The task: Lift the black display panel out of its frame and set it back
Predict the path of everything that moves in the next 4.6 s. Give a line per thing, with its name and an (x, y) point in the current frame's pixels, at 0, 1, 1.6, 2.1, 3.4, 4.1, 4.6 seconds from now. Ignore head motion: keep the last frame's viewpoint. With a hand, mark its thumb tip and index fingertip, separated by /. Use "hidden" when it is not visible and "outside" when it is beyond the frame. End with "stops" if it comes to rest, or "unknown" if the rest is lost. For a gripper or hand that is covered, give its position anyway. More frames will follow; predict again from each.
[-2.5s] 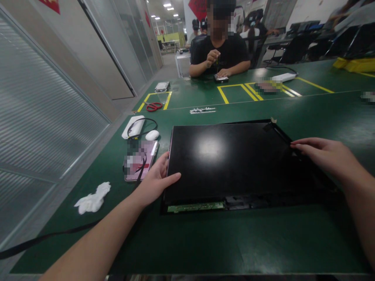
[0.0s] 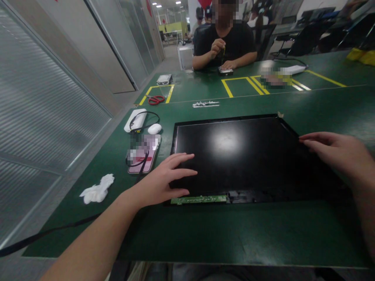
left hand: (187, 191)/(199, 175) (185, 190)/(199, 184) (186, 190)/(198, 180) (187, 189)/(199, 185) (178, 167)/(181, 155) (173, 163)/(180, 155) (173, 164)/(179, 156)

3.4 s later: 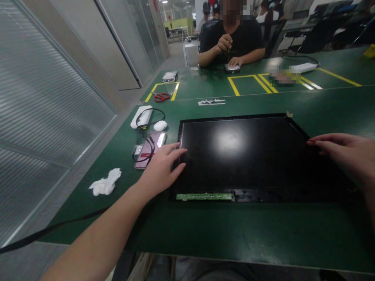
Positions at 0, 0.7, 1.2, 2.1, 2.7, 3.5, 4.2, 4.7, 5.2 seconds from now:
left hand: (184, 164)/(187, 152) (179, 160)/(185, 152) (178, 161)/(185, 152) (180, 154)/(174, 141) (179, 153)/(172, 137) (183, 149)/(181, 140) (182, 152)/(186, 141) (188, 158)/(185, 141) (188, 157)/(185, 141)

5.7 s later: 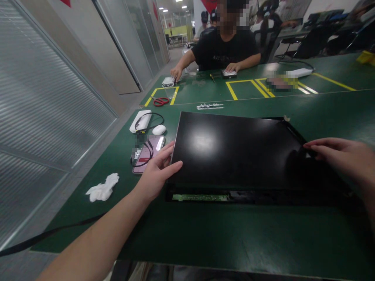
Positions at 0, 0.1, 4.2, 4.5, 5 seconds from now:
black display panel: (241, 148) (240, 147) (354, 126) (354, 126) (347, 122)
left hand: (183, 164)/(183, 145) (183, 164)/(183, 145) (193, 183)/(196, 163) (194, 183)/(197, 163) (193, 180)/(197, 161)
right hand: (315, 147)/(309, 147) (318, 147)/(311, 146) outside outside outside

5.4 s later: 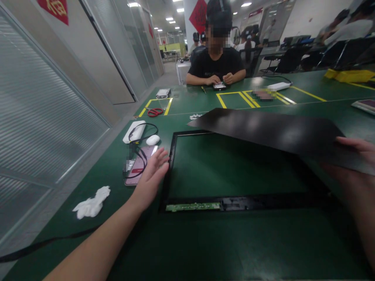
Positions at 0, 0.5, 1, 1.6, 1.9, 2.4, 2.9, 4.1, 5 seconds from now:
black display panel: (294, 136) (262, 144) (228, 153) (222, 157) (223, 156) (221, 154) (227, 157) (231, 160) (232, 160)
left hand: (167, 162)/(165, 149) (154, 156)/(168, 152) (162, 164)/(164, 145) (159, 163)/(162, 145) (160, 165)/(161, 143) (160, 164)/(158, 141) (172, 170)/(168, 150) (177, 173)/(175, 155) (178, 175)/(177, 158)

